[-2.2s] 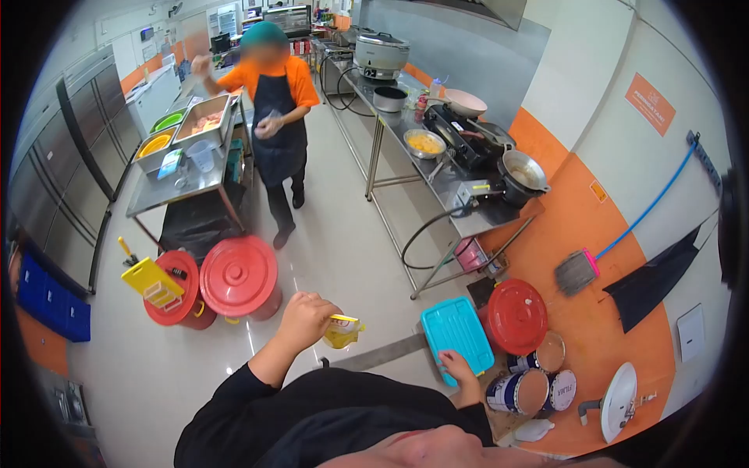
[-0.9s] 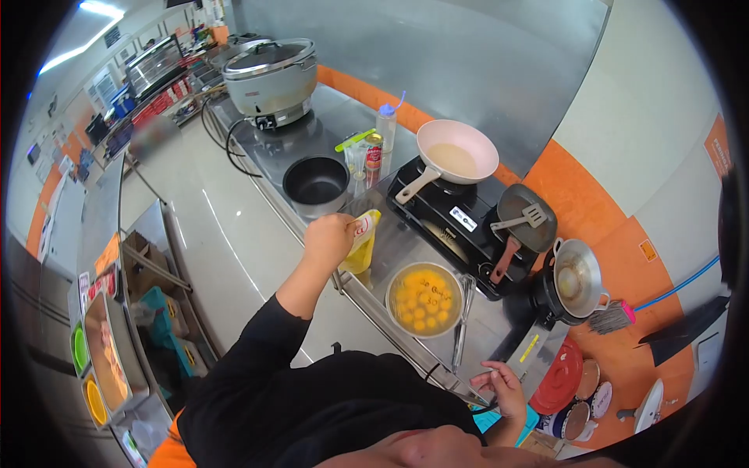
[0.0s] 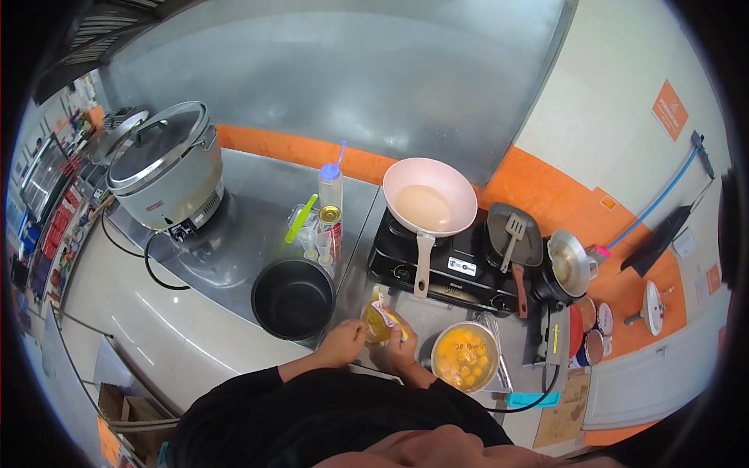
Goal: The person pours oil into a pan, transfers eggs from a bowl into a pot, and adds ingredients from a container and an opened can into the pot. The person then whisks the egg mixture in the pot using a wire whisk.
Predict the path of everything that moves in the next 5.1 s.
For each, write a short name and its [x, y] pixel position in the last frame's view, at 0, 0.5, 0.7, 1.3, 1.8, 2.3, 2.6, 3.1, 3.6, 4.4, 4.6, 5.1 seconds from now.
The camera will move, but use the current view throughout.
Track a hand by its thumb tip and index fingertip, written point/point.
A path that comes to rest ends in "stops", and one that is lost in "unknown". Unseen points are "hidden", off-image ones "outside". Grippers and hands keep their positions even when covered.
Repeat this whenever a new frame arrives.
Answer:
yellow cooking oil pouch: [379, 318] [421, 287] [474, 255] [485, 229] [484, 223] [494, 186] [472, 149] [341, 170] [285, 160] [300, 164] stops
left hand: [365, 331]/[363, 327] [389, 334]/[375, 284] [436, 324]/[426, 267] [495, 274]/[493, 260] [497, 266]/[490, 252] [480, 252]/[458, 214] [417, 251]/[419, 221] [298, 137]/[309, 134] [270, 134]/[272, 139] [282, 157]/[284, 158] [281, 165]/[282, 165] [272, 163]/[265, 164]
right hand: [392, 323]/[387, 309] [463, 287]/[444, 278] [528, 225]/[501, 221] [502, 178]/[494, 196] [494, 169]/[489, 186] [517, 140]/[504, 150] [505, 115]/[487, 116] [369, 119]/[349, 128] [329, 130]/[325, 134] [546, 324]/[534, 323] [526, 346]/[516, 348] [495, 377]/[483, 376]

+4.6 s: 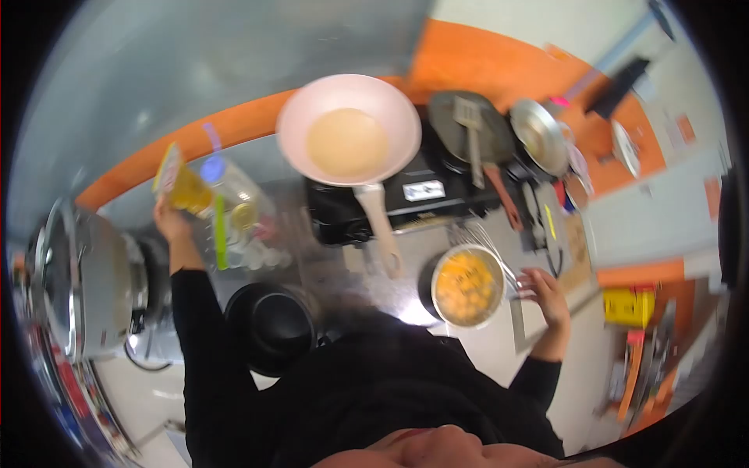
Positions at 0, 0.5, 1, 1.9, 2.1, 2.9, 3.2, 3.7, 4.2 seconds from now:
clear plastic wrap with writing: hidden [465, 280] [461, 275] [450, 278] [448, 276] [453, 278] [472, 282] [459, 309] [437, 319]
left hand: [164, 195]/[165, 192] [154, 200]/[151, 202] [196, 357]/[173, 348] [438, 307]/[433, 308] [441, 308]/[436, 306] [438, 308]/[433, 303] [438, 307]/[434, 305] [432, 310]/[428, 306] [432, 317]/[428, 309]
right hand: [536, 272]/[523, 273] [505, 290]/[493, 290] [491, 297]/[486, 294] [491, 296]/[484, 296] [487, 294]/[482, 294] [507, 279]/[505, 281] [521, 269]/[517, 270] [469, 360]/[466, 355] [427, 371]/[423, 367]

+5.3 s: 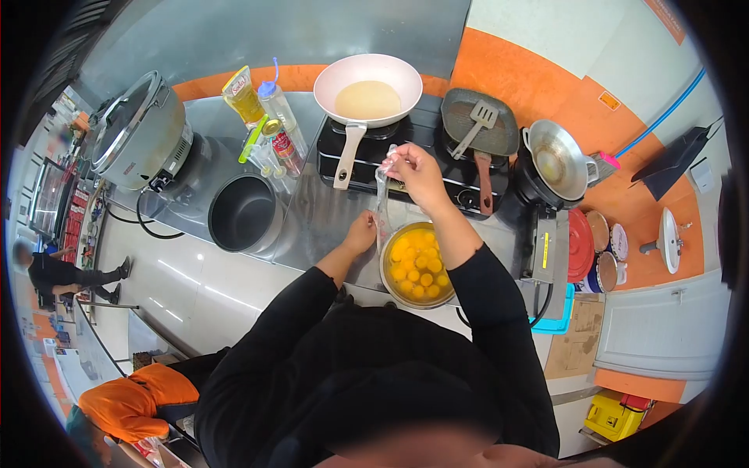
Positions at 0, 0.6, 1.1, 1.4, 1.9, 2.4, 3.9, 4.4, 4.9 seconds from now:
stainless steel bowl: [420, 264] [420, 264] [420, 264] [420, 264] [423, 264] [425, 260] [302, 235] [268, 230] [270, 228]
clear plastic wrap with writing: [383, 201] [394, 219] [377, 232] [379, 230] [379, 230] [379, 230] hidden hidden hidden
left hand: [378, 221]/[379, 219] [369, 222]/[366, 220] [370, 226]/[371, 221] [359, 232]/[359, 228] [388, 273]/[388, 269] [384, 266]/[388, 266] [238, 254]/[245, 260] [219, 242]/[224, 247] [230, 236]/[234, 239]
right hand: [393, 156]/[389, 157] [418, 207]/[416, 208] [378, 232]/[381, 227] [431, 231]/[435, 223] [469, 250]/[466, 249] [470, 241]/[470, 245] [362, 183]/[363, 197] [312, 188]/[320, 196] [309, 195]/[316, 204]

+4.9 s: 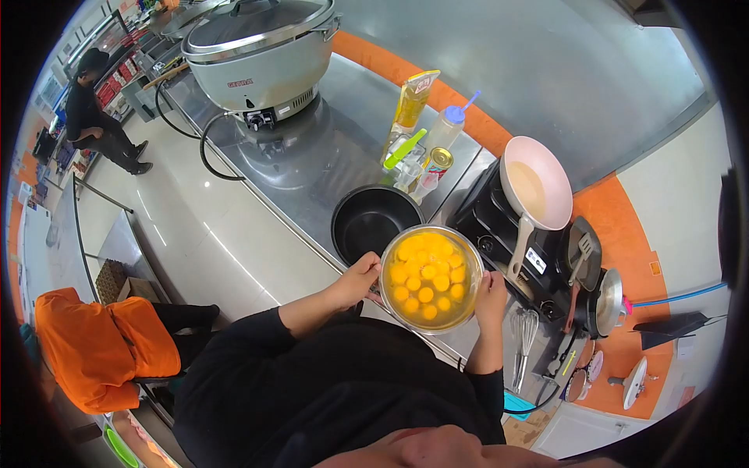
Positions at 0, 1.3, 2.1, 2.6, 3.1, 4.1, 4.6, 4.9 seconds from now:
stainless steel bowl: [431, 278] [424, 259] [423, 254] [422, 243] [419, 243] [426, 267] [453, 289] [478, 327]
left hand: [382, 264]/[384, 270] [371, 258]/[376, 262] [372, 262]/[378, 266] [371, 264]/[378, 268] [380, 278]/[388, 282] [370, 268]/[378, 275] [416, 285]/[425, 247] [417, 299]/[430, 272]
right hand: [488, 272]/[486, 280] [480, 233]/[482, 242] [473, 218]/[480, 227] [462, 198]/[465, 200] [424, 177]/[426, 178] [477, 253]/[485, 257] [490, 305]/[490, 301] [512, 343]/[512, 339]

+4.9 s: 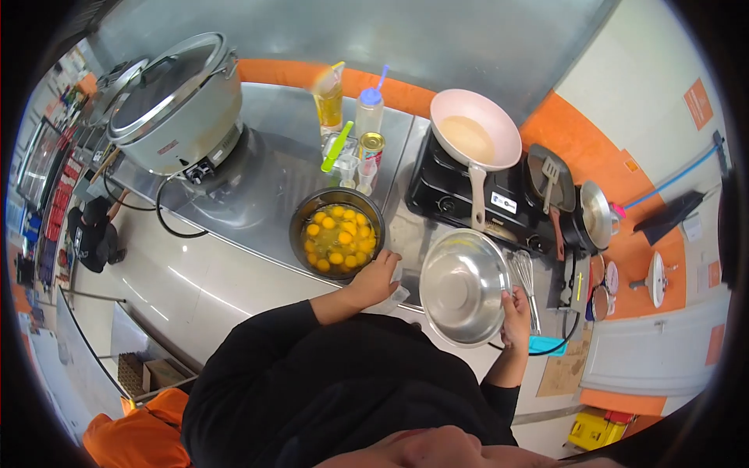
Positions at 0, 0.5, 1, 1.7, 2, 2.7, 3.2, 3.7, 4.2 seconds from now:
stainless steel bowl: [466, 288] [485, 292] [474, 279] [490, 282] [508, 279] stops
clear plastic wrap with writing: [396, 292] [390, 281] [482, 290] [500, 295] [500, 285] stops
lime green knife: [337, 146] [337, 146] [337, 146] [337, 146] [337, 146] [337, 146] [328, 159] [402, 200] [412, 244]
small clear container of white seasoning: [339, 156] [339, 156] [339, 156] [339, 156] [339, 156] [339, 156] [341, 153] [343, 150] [312, 166]
left hand: [396, 283]/[397, 254] [388, 279]/[392, 271] [489, 284]/[484, 275] [504, 287]/[501, 281] [476, 291]/[474, 274] [275, 237]/[264, 226] [287, 187]/[280, 171] [330, 159]/[342, 129] [312, 183]/[307, 147]
right hand: [504, 292]/[503, 288] [517, 306]/[518, 304] [509, 292]/[511, 290] [528, 301]/[533, 299] [542, 294]/[551, 283] [337, 159]/[344, 142] [321, 146]/[336, 128] [402, 227]/[417, 211] [409, 258]/[428, 248]

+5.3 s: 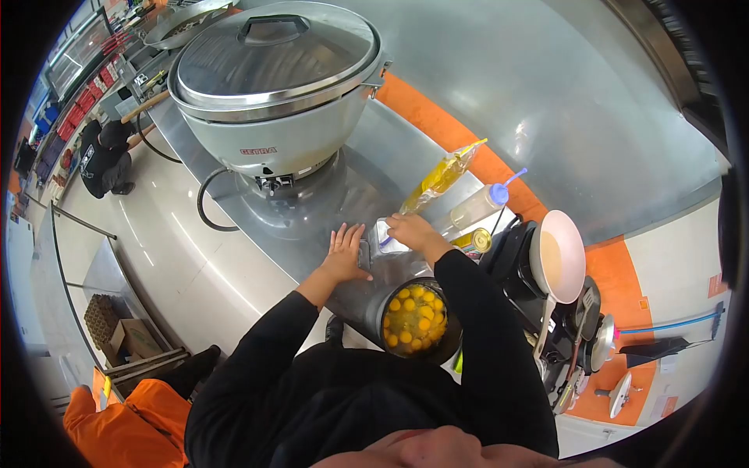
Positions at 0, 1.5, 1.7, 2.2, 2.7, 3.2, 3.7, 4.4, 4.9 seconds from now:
small clear container of white seasoning: [390, 238] [418, 252] [415, 258] [413, 274] [423, 282] [422, 276] [414, 270] [419, 292] [419, 291]
small purple spoon: [386, 241] [424, 268] [440, 283] [452, 295] [430, 283] [423, 291] [442, 300] [427, 290] [416, 304]
left hand: [368, 280]/[361, 226] [418, 281]/[413, 231] [414, 285]/[410, 236] [407, 300]/[411, 252] [416, 310]/[422, 261] [418, 303]/[425, 255] [410, 296]/[412, 247] [414, 317]/[423, 270] [412, 317]/[421, 270]
right hand: [397, 235]/[391, 232] [434, 269]/[428, 267] [454, 288]/[447, 285] [467, 305]/[467, 300] [443, 290]/[440, 285] [435, 293]/[429, 290] [457, 305]/[451, 302] [439, 300]/[438, 292] [431, 303]/[426, 300]

